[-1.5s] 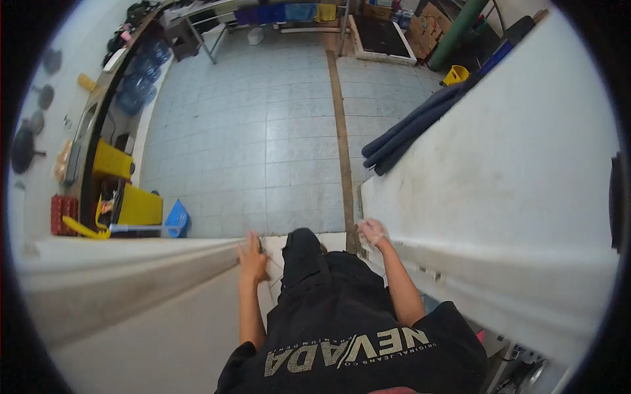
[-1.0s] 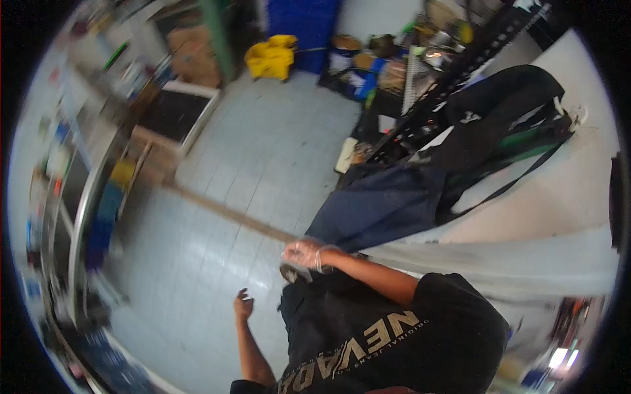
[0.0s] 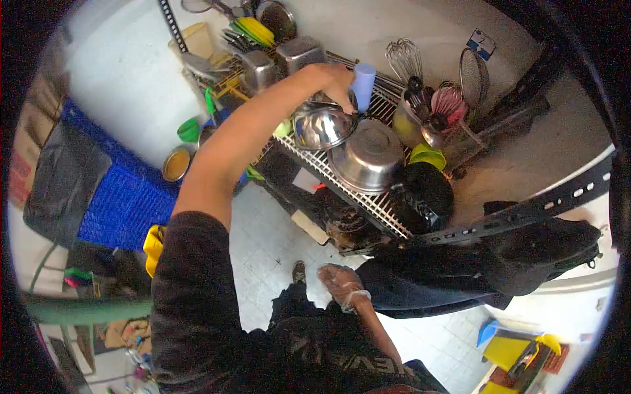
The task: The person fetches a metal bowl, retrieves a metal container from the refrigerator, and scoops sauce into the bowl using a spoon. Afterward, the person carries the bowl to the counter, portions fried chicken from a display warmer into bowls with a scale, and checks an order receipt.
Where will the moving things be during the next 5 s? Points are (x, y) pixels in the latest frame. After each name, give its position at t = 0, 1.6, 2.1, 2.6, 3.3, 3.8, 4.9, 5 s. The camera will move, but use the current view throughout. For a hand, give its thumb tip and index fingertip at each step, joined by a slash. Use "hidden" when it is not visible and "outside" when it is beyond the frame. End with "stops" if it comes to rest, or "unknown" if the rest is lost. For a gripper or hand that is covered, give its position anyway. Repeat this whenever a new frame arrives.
round steel bowl: (323, 126) hidden hidden hidden (499, 86) (503, 72) (490, 56) (491, 54)
left hand: (344, 111)/(347, 79) (422, 290)/(419, 276) (477, 225)/(469, 216) (490, 157)/(481, 153) (505, 77)/(503, 73) (505, 63)/(505, 61) (494, 50)/(492, 48) (495, 48)/(494, 46)
right hand: (321, 276)/(323, 273) (454, 334)/(453, 336) (501, 258)/(499, 261) (520, 150)/(520, 153) (513, 125)/(513, 126) (512, 96)/(512, 97) (510, 72)/(510, 72) (511, 72)/(511, 73)

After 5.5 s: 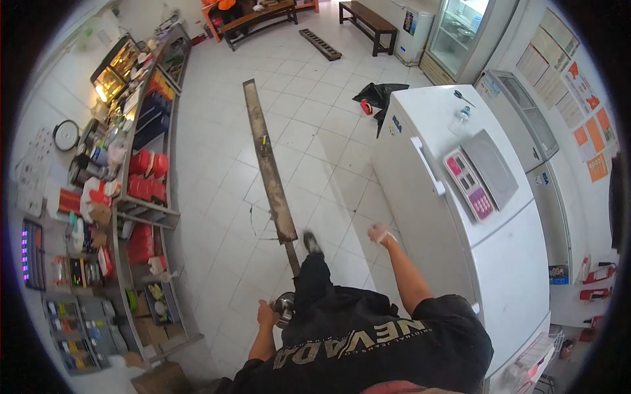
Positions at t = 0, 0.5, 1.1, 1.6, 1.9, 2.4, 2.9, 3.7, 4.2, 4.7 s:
round steel bowl: (284, 307) (269, 142) (299, 71) (335, 25) (367, 6) outside (421, 6) stops
glass refrigerator door: (458, 34) (458, 34) (458, 34) (458, 34) (458, 34) (460, 16) (452, 16) (457, 38) stops
left hand: (275, 311)/(259, 299) (262, 142)/(255, 130) (291, 71)/(282, 69) (330, 25)/(324, 24) (362, 7)/(357, 6) outside (416, 3)/(415, 5) (434, 10)/(434, 11) (450, 22)/(450, 25) (453, 28)/(453, 31)
right hand: (368, 232)/(370, 235) (366, 147)/(369, 152) (360, 45)/(362, 48) (403, 19)/(405, 22) (429, 4)/(430, 4) (436, 3)/(438, 4) (422, 21)/(421, 23) (445, 39)/(442, 44) (399, 53)/(401, 55) (474, 40)/(476, 48)

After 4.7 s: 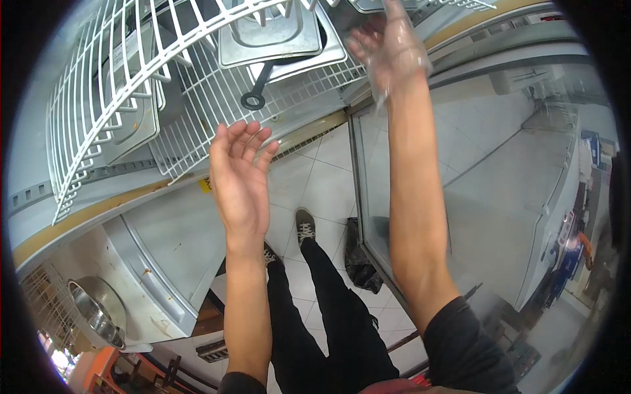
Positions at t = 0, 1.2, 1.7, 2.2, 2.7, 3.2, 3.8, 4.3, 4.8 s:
rectangular steel sauce container: hidden hidden (366, 7) (366, 7) (366, 7) (267, 0) (272, 2) (305, 83) outside
rectangular steel lid: hidden hidden outside outside outside outside outside (325, 68) outside
lidded steel container with black scoop: (276, 30) (276, 30) (276, 30) (278, 44) (195, 49) (212, 60) stops
left hand: (219, 134)/(246, 126) (260, 274)/(272, 272) (274, 286)/(283, 283) (262, 291)/(272, 289) (207, 240)/(220, 229) (191, 227)/(203, 217) (220, 256)/(230, 249) (249, 167)/(275, 156) outside
right hand: outside/(382, 11) (416, 19)/(413, 17) (398, 16)/(397, 39) (279, 52)/(294, 56) (205, 87)/(214, 109) outside outside (346, 98)/(330, 90) outside

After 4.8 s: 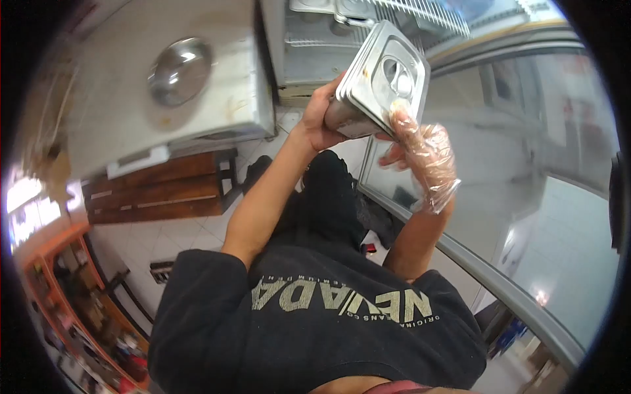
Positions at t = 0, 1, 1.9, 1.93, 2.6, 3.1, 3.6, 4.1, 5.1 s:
rectangular steel sauce container: (367, 94) (153, 205) (107, 140) (106, 140) (126, 128) (112, 143) (129, 117) (122, 116) (128, 124)
rectangular steel lid: (391, 77) (74, 140) (124, 93) stops
black measuring spoon: hidden hidden hidden hidden (101, 153) (97, 150) (131, 76) (123, 77) (109, 106)
left hand: (343, 74)/(375, 83) (159, 220)/(164, 195) (91, 156)/(105, 139) (91, 157)/(104, 139) (108, 158)/(114, 137) (94, 165)/(99, 141) (108, 149)/(119, 126) (112, 151)/(115, 131) (108, 155)/(117, 134)
right hand: (397, 110)/(391, 147) (80, 116)/(80, 116) (87, 170)/(87, 170) (84, 166)/(83, 167) (106, 142)/(92, 154) (96, 145)/(90, 151) (120, 90)/(130, 94) (125, 70)/(130, 70) (104, 128)/(111, 127)

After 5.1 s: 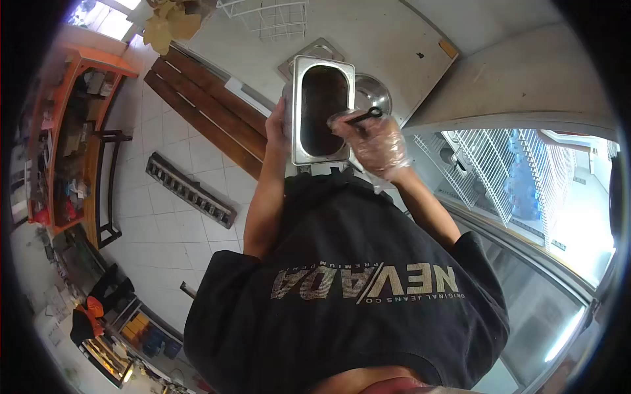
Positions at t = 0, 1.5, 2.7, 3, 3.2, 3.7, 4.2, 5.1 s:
rectangular steel sauce container: (321, 110) (319, 99) (298, 97) (289, 107) (292, 111) (330, 114) (413, 186) (480, 173)
black measuring spoon: (355, 119) (367, 104) (367, 121) (373, 118) (392, 115) (384, 122) (419, 208) hidden
left hand: (278, 100)/(297, 95) (278, 98)/(297, 92) (262, 108)/(275, 98) (254, 117)/(267, 105) (255, 119)/(269, 109) (286, 112)/(303, 106) (390, 151)/(396, 162) (399, 185)/(399, 198)
right hand: (340, 127)/(340, 128) (382, 100)/(377, 101) (376, 128)/(364, 119) (381, 132)/(372, 121) (398, 116)/(398, 116) (393, 128)/(390, 128) (449, 207)/(429, 201) (493, 184)/(491, 184)

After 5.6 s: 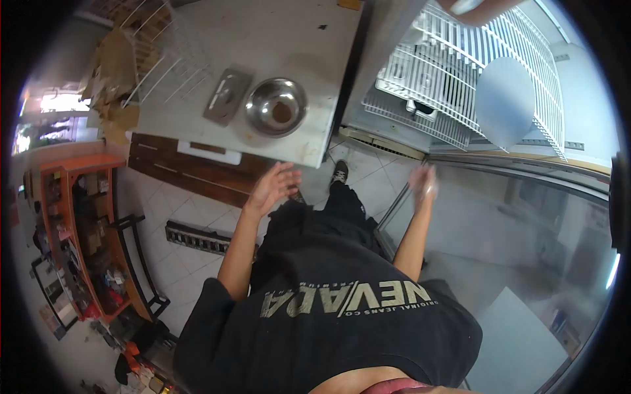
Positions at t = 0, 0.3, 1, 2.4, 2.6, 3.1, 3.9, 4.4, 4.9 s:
round steel bowl: (276, 106) (276, 106) (234, 213) (238, 187) stops
glass refrigerator door: (508, 266) (508, 266) (473, 193) (436, 123) (436, 123) (462, 122) (495, 258) (491, 277) (493, 272)
rectangular steel lid: (227, 97) (227, 97) (227, 97) (227, 97) (227, 97) (227, 97) (232, 91) (267, 131) (445, 138)
left hand: (277, 163)/(293, 165) (251, 154)/(260, 154) (234, 237)/(222, 222) (241, 198)/(238, 195) (234, 193)/(243, 198) (202, 136)/(199, 138) (210, 108)/(213, 109) (242, 149)/(239, 150) (432, 147)/(431, 148)
right hand: (432, 168)/(422, 169) (388, 269)/(383, 267) (369, 240)/(367, 244) (349, 208)/(358, 203) (352, 182)/(360, 177) (362, 116)/(362, 86) (425, 275)/(424, 270) (450, 296)/(446, 293) (450, 301)/(446, 297)

